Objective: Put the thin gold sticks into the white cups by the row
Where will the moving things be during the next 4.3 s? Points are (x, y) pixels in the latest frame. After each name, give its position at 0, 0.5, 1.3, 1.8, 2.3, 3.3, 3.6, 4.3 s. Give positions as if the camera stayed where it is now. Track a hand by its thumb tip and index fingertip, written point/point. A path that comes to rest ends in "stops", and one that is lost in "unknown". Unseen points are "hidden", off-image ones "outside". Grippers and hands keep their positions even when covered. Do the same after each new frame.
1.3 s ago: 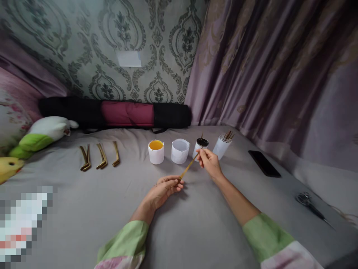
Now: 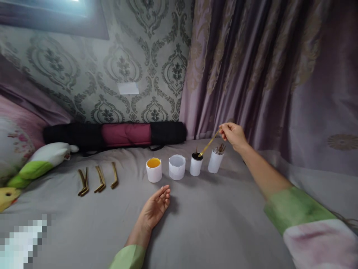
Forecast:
thin gold stick with bent tip: (210, 143) (204, 147) (200, 148) (199, 150) stops
right hand: (221, 124)/(220, 128) (208, 132)/(207, 133) (201, 141)/(199, 143) (200, 145)/(198, 147) (199, 145)/(197, 147) (202, 146)/(199, 145) (206, 145)/(202, 149) (180, 175)/(178, 181)

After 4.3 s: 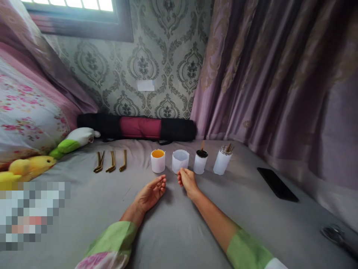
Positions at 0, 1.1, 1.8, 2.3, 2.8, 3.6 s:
left hand: (162, 179)/(165, 176) (158, 174)/(158, 172) (149, 167)/(149, 167) (143, 166)/(143, 166) unknown

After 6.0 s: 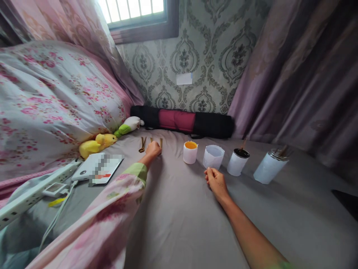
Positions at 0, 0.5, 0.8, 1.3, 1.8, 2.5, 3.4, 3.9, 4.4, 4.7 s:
thin gold stick with bent tip: hidden (162, 144) (163, 146) (164, 146) (168, 149) (175, 152) (183, 145) (195, 145) (210, 153) (211, 158)
left hand: (160, 150)/(161, 149) (165, 148)/(164, 148) (166, 151)/(166, 149) (168, 154)/(168, 151) (172, 157)/(173, 154) (181, 159)/(181, 158) (190, 167)/(193, 164) (191, 169)/(196, 166) (195, 173)/(200, 170) (195, 175)/(201, 172)
right hand: (208, 168)/(205, 174) (208, 167)/(205, 174) (207, 168)/(205, 174) (207, 168)/(204, 174) (207, 168)/(204, 174) (207, 168)/(204, 174) (207, 168)/(205, 174) (207, 167)/(205, 173) (207, 166)/(204, 167) (208, 167)/(206, 165)

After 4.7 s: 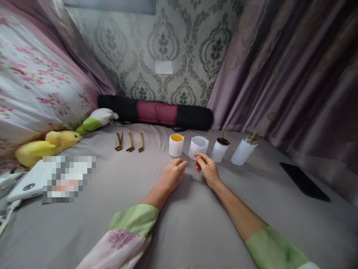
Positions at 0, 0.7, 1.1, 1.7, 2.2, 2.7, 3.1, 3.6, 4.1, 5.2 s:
thin gold stick with bent tip: (199, 149) (196, 158) (197, 158) (199, 153) (201, 155) (199, 156) (200, 157) (223, 148) (247, 128) (227, 135)
left hand: (184, 167)/(189, 163) (186, 168)/(189, 170) (187, 171)/(190, 169) (190, 170)/(191, 168) (189, 174)/(192, 169) (188, 174)/(190, 169) (188, 174)/(190, 169) (183, 167)/(185, 165) (182, 166)/(184, 164) unknown
right hand: (196, 157)/(194, 156) (197, 156)/(195, 157) (197, 156)/(194, 157) (197, 155)/(195, 156) (199, 156)/(196, 157) (206, 144)/(203, 147) (214, 137)/(211, 142) (243, 132)/(240, 135) (272, 113)/(267, 117) (232, 126)/(229, 129)

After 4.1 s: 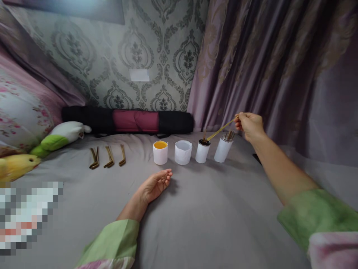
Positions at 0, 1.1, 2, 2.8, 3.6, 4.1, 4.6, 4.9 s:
thin gold stick with bent tip: (222, 129) (206, 136) stops
right hand: (239, 113)/(236, 117) (210, 128)/(208, 130) (207, 132)/(205, 134) (206, 133)/(204, 136) (216, 125)/(213, 129) (211, 135)/(208, 142) (190, 151)/(188, 158) (181, 156)/(178, 164)

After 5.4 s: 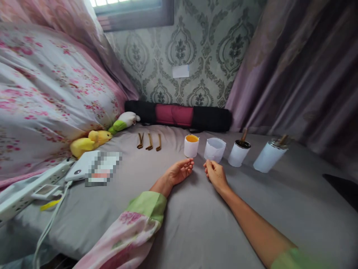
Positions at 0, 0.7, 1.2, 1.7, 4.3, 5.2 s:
thin gold stick with bent tip: hidden hidden hidden hidden (154, 139) (167, 144)
left hand: (191, 161)/(193, 160) (185, 154)/(185, 154) (172, 147)/(171, 146) (162, 144)/(162, 143) (164, 143)/(163, 143) (173, 150)/(174, 148)

